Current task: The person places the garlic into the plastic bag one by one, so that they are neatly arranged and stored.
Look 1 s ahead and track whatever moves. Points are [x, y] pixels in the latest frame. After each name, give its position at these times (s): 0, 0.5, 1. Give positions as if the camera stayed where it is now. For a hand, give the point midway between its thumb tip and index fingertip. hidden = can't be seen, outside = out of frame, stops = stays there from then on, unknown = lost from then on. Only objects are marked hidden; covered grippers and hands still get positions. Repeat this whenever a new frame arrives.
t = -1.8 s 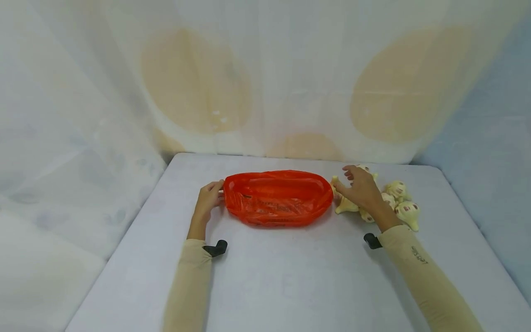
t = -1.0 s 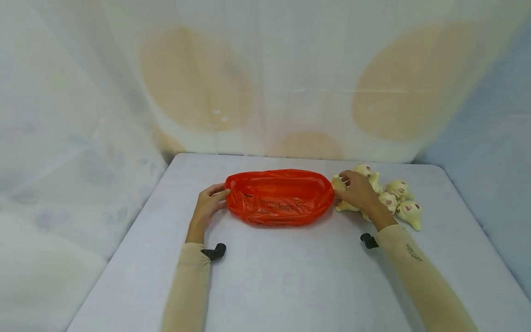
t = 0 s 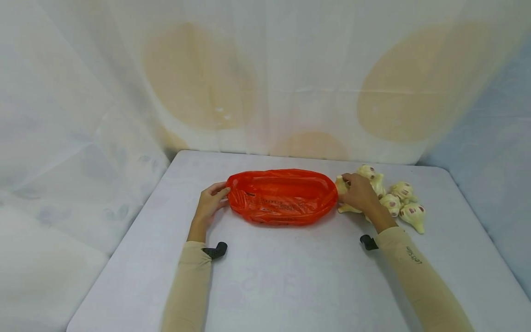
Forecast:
garlic bulb: [342, 185] [346, 179] [329, 160]
right hand: [338, 186] [345, 177] [327, 161]

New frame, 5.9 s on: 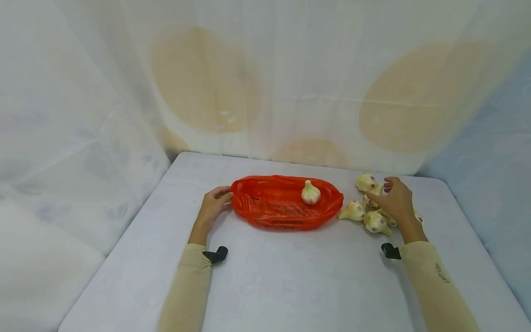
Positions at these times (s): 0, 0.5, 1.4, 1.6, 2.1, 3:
garlic bulb: [373, 198] [374, 195] [374, 192] [374, 187] [369, 176] [326, 167]
right hand: [377, 186] [373, 196] [373, 195] [373, 191] [366, 177] [324, 169]

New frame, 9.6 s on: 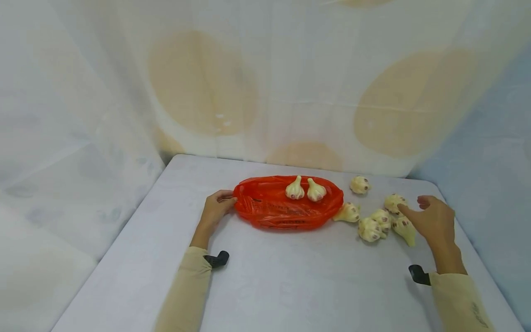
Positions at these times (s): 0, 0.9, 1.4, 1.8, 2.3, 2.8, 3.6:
garlic bulb: [404, 228] [405, 228] [405, 226] [410, 221] [411, 213] [402, 207] [355, 181]
right hand: [410, 203] [408, 223] [406, 222] [408, 219] [408, 212] [401, 206] [353, 181]

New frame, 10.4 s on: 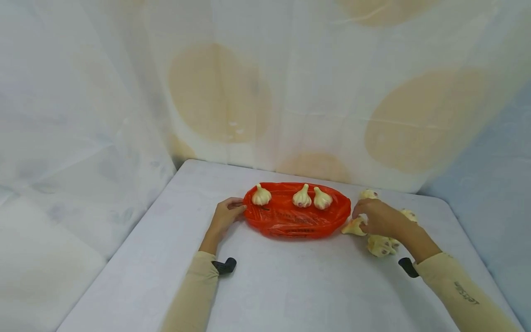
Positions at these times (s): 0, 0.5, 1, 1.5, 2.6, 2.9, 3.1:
garlic bulb: [355, 227] [354, 227] [355, 227] [358, 225] [351, 194] [331, 191] [317, 190]
right hand: [356, 225] [355, 230] [356, 232] [357, 230] [347, 194] [329, 191] [314, 191]

